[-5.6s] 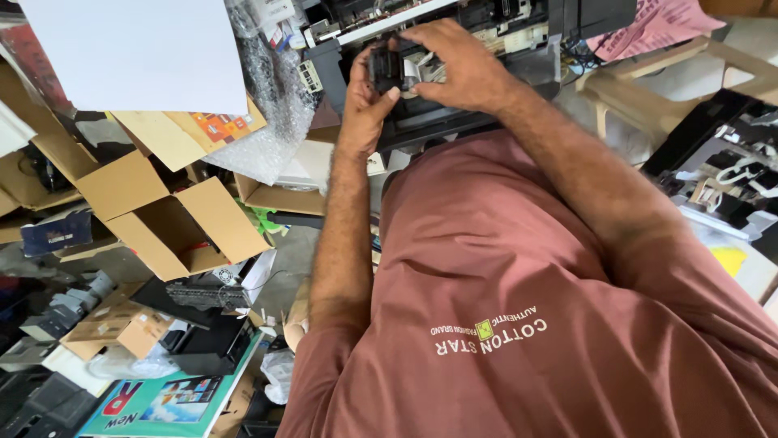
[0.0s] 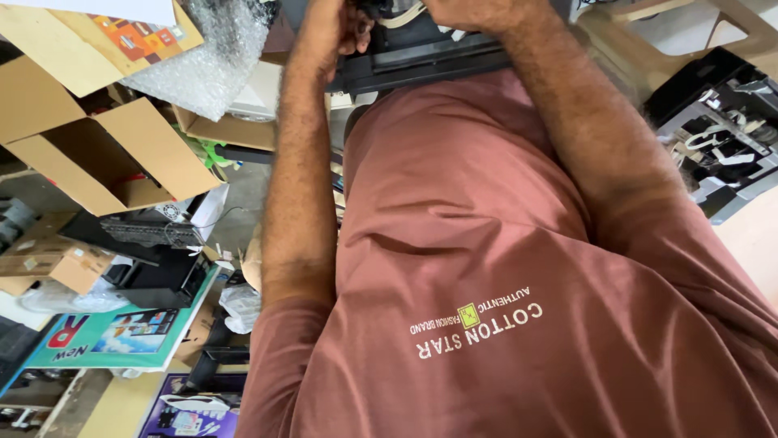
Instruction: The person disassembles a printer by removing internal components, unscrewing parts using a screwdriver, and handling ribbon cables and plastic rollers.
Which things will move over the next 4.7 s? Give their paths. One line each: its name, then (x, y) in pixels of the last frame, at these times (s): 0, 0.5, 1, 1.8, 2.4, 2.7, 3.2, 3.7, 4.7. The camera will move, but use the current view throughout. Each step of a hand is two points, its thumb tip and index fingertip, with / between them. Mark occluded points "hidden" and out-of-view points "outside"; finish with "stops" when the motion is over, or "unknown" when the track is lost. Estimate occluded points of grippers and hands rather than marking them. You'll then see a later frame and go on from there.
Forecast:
black print head assembly: (371, 7) outside outside outside outside outside outside outside outside
left hand: outside/(362, 15) outside outside (449, 5)/outside (482, 9)/outside outside (470, 2)/outside outside outside

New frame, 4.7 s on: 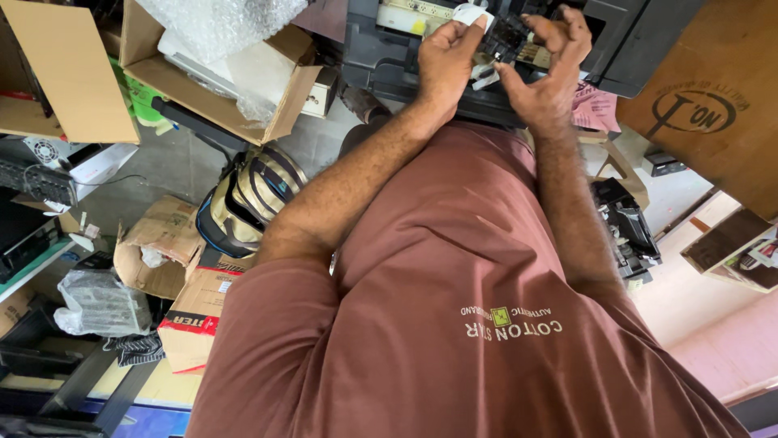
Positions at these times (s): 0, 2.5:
white flat ribbon cable: (472, 16) (497, 12)
left hand: (481, 21)/(483, 38) outside
right hand: (500, 64)/(566, 14) (530, 61)/(535, 12)

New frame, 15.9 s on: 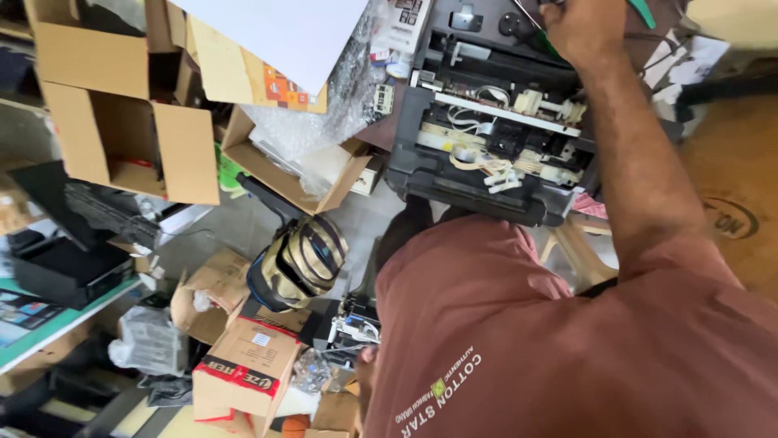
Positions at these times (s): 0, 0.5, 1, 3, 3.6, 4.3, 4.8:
green-handled screwdriver: (539, 33) (539, 33) (539, 33) hidden (511, 404) (528, 395) (545, 377)
left hand: (381, 337)/(378, 334) (393, 346)/(390, 345) (368, 265)/(367, 251) (353, 256)/(356, 252) (419, 221)/(423, 219) (439, 211)/(442, 212) (480, 192)/(478, 181)

